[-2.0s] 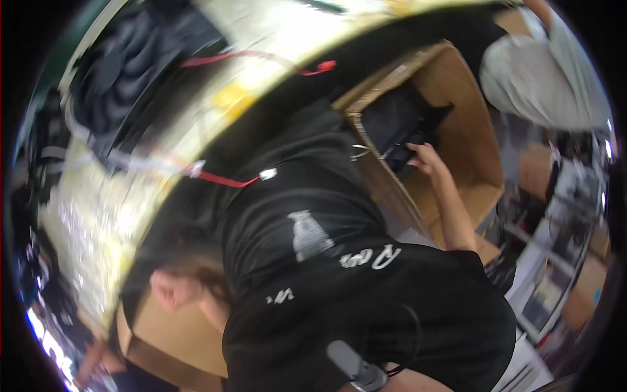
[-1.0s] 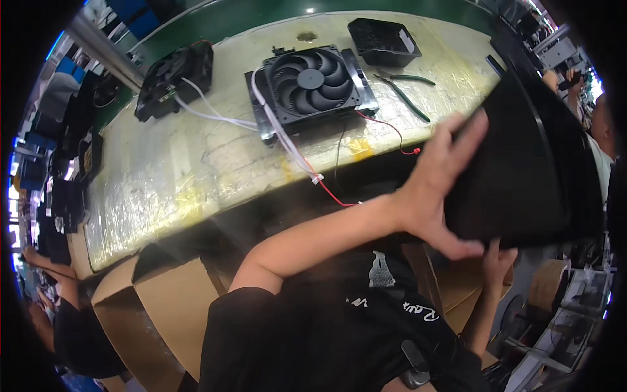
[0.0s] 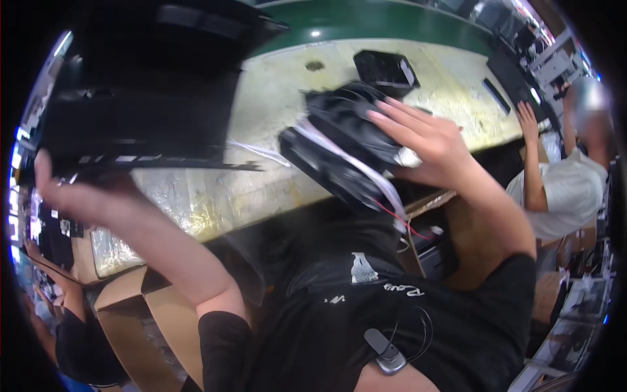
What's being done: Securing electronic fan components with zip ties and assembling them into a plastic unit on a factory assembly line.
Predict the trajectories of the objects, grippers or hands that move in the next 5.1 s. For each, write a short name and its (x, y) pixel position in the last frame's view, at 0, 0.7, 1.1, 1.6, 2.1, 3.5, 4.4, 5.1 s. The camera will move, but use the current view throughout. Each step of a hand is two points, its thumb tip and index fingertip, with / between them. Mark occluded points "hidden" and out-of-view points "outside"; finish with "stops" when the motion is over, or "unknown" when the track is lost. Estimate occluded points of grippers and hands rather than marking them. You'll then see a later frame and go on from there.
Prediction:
black plastic housing shell: (147, 88) (327, 133) (322, 137) (323, 128) (316, 131) (303, 122) (325, 14) outside
black fan and heatsink module: (348, 137) (506, 168) (431, 199) (400, 175) (384, 175) (350, 159) outside (353, 0)
left hand: (45, 155)/(56, 134) (227, 94)/(238, 90) (262, 124)/(255, 126) (269, 142)/(260, 134) (265, 146)/(263, 137) (249, 180)/(257, 165) outside (210, 9)/(197, 40)
right hand: (395, 160)/(374, 115) (510, 213)/(502, 190) (486, 192)/(450, 162) (450, 188)/(410, 171) (426, 187)/(397, 169) (461, 238)/(452, 236) outside outside

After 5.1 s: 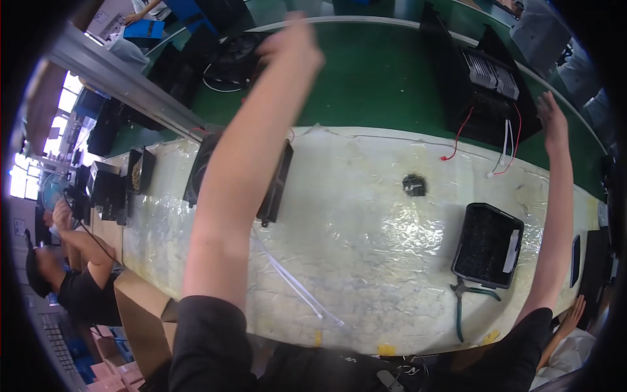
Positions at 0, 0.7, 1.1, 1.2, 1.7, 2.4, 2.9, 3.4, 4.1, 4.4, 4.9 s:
black fan and heatsink module: (235, 61) (264, 17) outside outside outside (375, 388) (358, 319) (364, 328) stops
black zip tie: hidden hidden hidden hidden hidden hidden hidden hidden (501, 241) (513, 261) (326, 333)
left hand: (298, 19)/(276, 53) (251, 23)/(236, 37) (229, 382)/(192, 225) outside/(240, 313) outside (305, 364)/(310, 351) (303, 305)/(304, 282) (305, 306)/(307, 284) (298, 307)/(299, 284) (287, 324)/(288, 305) (301, 326)/(305, 305)
right hand: (547, 93)/(539, 94) (534, 137)/(530, 113) (476, 391)/(489, 114) outside/(455, 265) outside/(435, 351) (417, 391)/(430, 329) (394, 311)/(404, 270) (501, 255)/(497, 244) (510, 243)/(507, 236) (516, 262)/(514, 238) (333, 342)/(323, 324)

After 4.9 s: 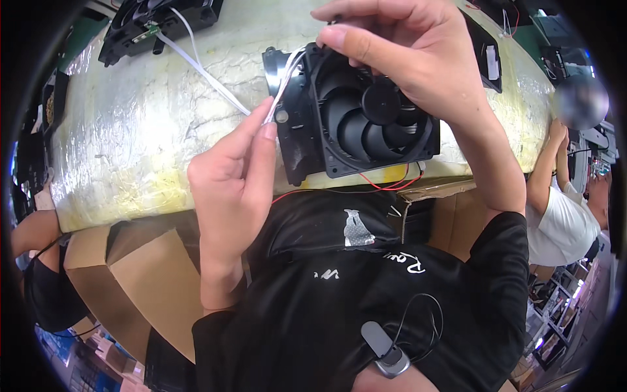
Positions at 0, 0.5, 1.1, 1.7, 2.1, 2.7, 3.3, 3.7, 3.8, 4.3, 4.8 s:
green-handled cutting pliers: (469, 105) (469, 105) (469, 105) (469, 105) (469, 105) (469, 105) (469, 105) (469, 105) (469, 105) (465, 107) (480, 122)
black zip tie: (330, 29) (316, 47) (291, 117) (293, 124) (293, 117) (297, 115) (306, 131) (314, 149) (309, 145) (290, 147) (274, 141)
left hand: (268, 134)/(267, 100) (275, 139)/(276, 106) (291, 171)/(293, 140) (282, 144)/(292, 125) (289, 146)/(286, 113) (301, 145)/(288, 101) (304, 148)/(297, 119) (303, 157)/(306, 143) (295, 147)/(299, 135) (280, 151)/(289, 135) (276, 142)/(270, 132)
right hand: (345, 45)/(322, 14) (320, 48)/(314, 34) (319, 110)/(306, 99) (331, 124)/(304, 112) (332, 120)/(304, 111) (333, 117)/(300, 110) (335, 125)/(318, 113) (334, 159)/(340, 144) (340, 171)/(349, 157) (464, 126)/(471, 106) (473, 134)/(479, 112)

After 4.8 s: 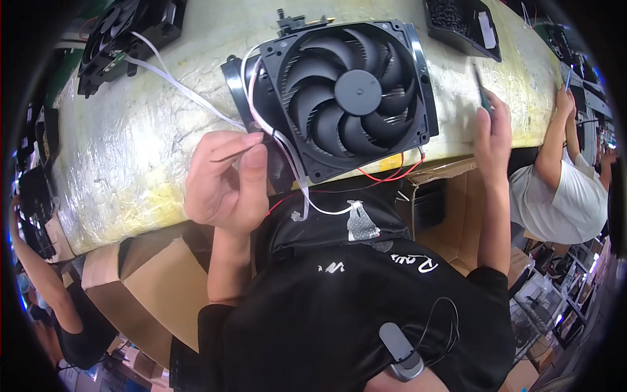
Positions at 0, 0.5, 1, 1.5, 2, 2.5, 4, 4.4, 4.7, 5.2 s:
black fan and heatsink module: (343, 98) (343, 98) (343, 98) (343, 98) (344, 99) (461, 33) (470, 193) (436, 176) (435, 160) (418, 145)
black plastic housing shell: hidden hidden hidden hidden hidden hidden (368, 72) (360, 46) (364, 35) (354, 35)
green-handled cutting pliers: (484, 96) (339, 133) (335, 144) (489, 101) stops
black zip tie: (257, 143) (244, 135) hidden hidden hidden hidden hidden hidden hidden hidden
left hand: (259, 143)/(250, 135) (250, 138)/(249, 135) (226, 127)/(232, 123) (210, 210)/(209, 208) (199, 229)/(198, 237) unknown
right hand: (478, 110)/(482, 86) (429, 137)/(356, 87) (412, 159)/(358, 113) (484, 109)/(500, 93) (365, 128)/(325, 87) (484, 99)/(482, 43) (471, 203)/(471, 182) (488, 207)/(473, 170) (490, 204)/(477, 165) (469, 186)/(452, 139)

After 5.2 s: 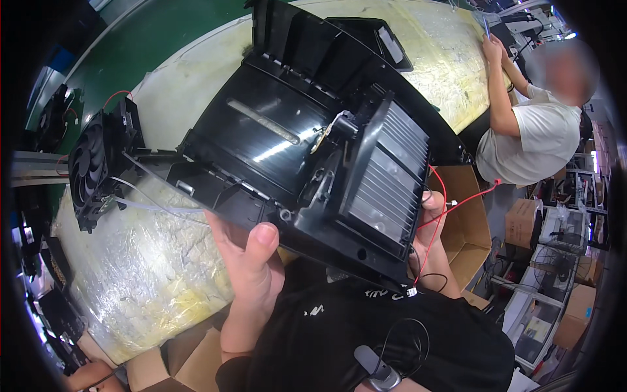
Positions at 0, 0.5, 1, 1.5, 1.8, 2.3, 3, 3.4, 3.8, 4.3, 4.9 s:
black fan and heatsink module: (370, 186) (374, 185) (366, 177) (355, 173) (331, 165) (331, 160) (331, 152) (332, 145) (310, 150) outside outside
black plastic housing shell: (279, 132) (279, 131) (269, 139) (267, 140) (256, 141) (251, 138) (262, 116) (297, 101) (269, 88) outside outside
left hand: (270, 224)/(226, 173) (265, 222)/(225, 173) (258, 216)/(232, 175) (223, 181)/(212, 159) (174, 165)/(218, 136) (276, 177)/(242, 137) (248, 152)/(218, 124) (279, 165)/(222, 129) (252, 217)/(240, 183) outside unknown
right hand: (426, 197)/(396, 166) (436, 195)/(402, 171) (425, 194)/(397, 169) (427, 194)/(393, 167) (390, 197)/(367, 176) (375, 200)/(358, 172) (483, 231)/(461, 197) (418, 81)/(381, 77) (401, 91)/(347, 110) outside outside

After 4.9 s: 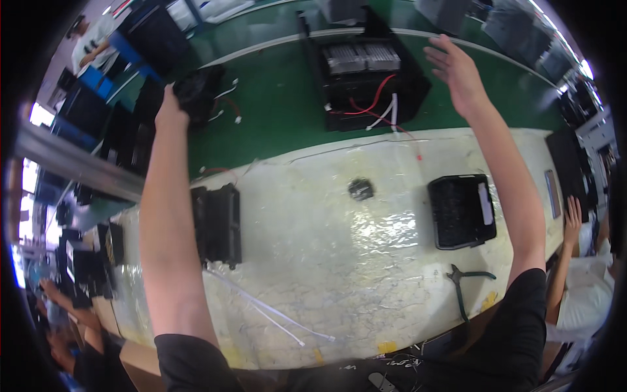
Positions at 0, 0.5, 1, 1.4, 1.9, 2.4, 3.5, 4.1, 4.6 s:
black fan and heatsink module: (196, 95) (229, 73) (169, 75) (356, 360) (407, 384) (386, 343) (366, 305) stops
black zip tie: hidden hidden hidden hidden hidden hidden hidden (489, 222) (394, 290)
left hand: (163, 81)/(182, 84) (226, 64)/(220, 76) (159, 120)/(144, 72) outside/(177, 348) outside/(323, 377) (315, 348)/(315, 329) (308, 305)/(309, 285) (302, 316)/(301, 291) (303, 318)/(303, 296)
right hand: (443, 36)/(430, 40) (485, 132)/(477, 117) (472, 107)/outside outside/(414, 287) outside/(471, 318) (426, 339)/(425, 289) (468, 210)/(466, 200) (503, 214)/(501, 188) (400, 286)/(390, 258)

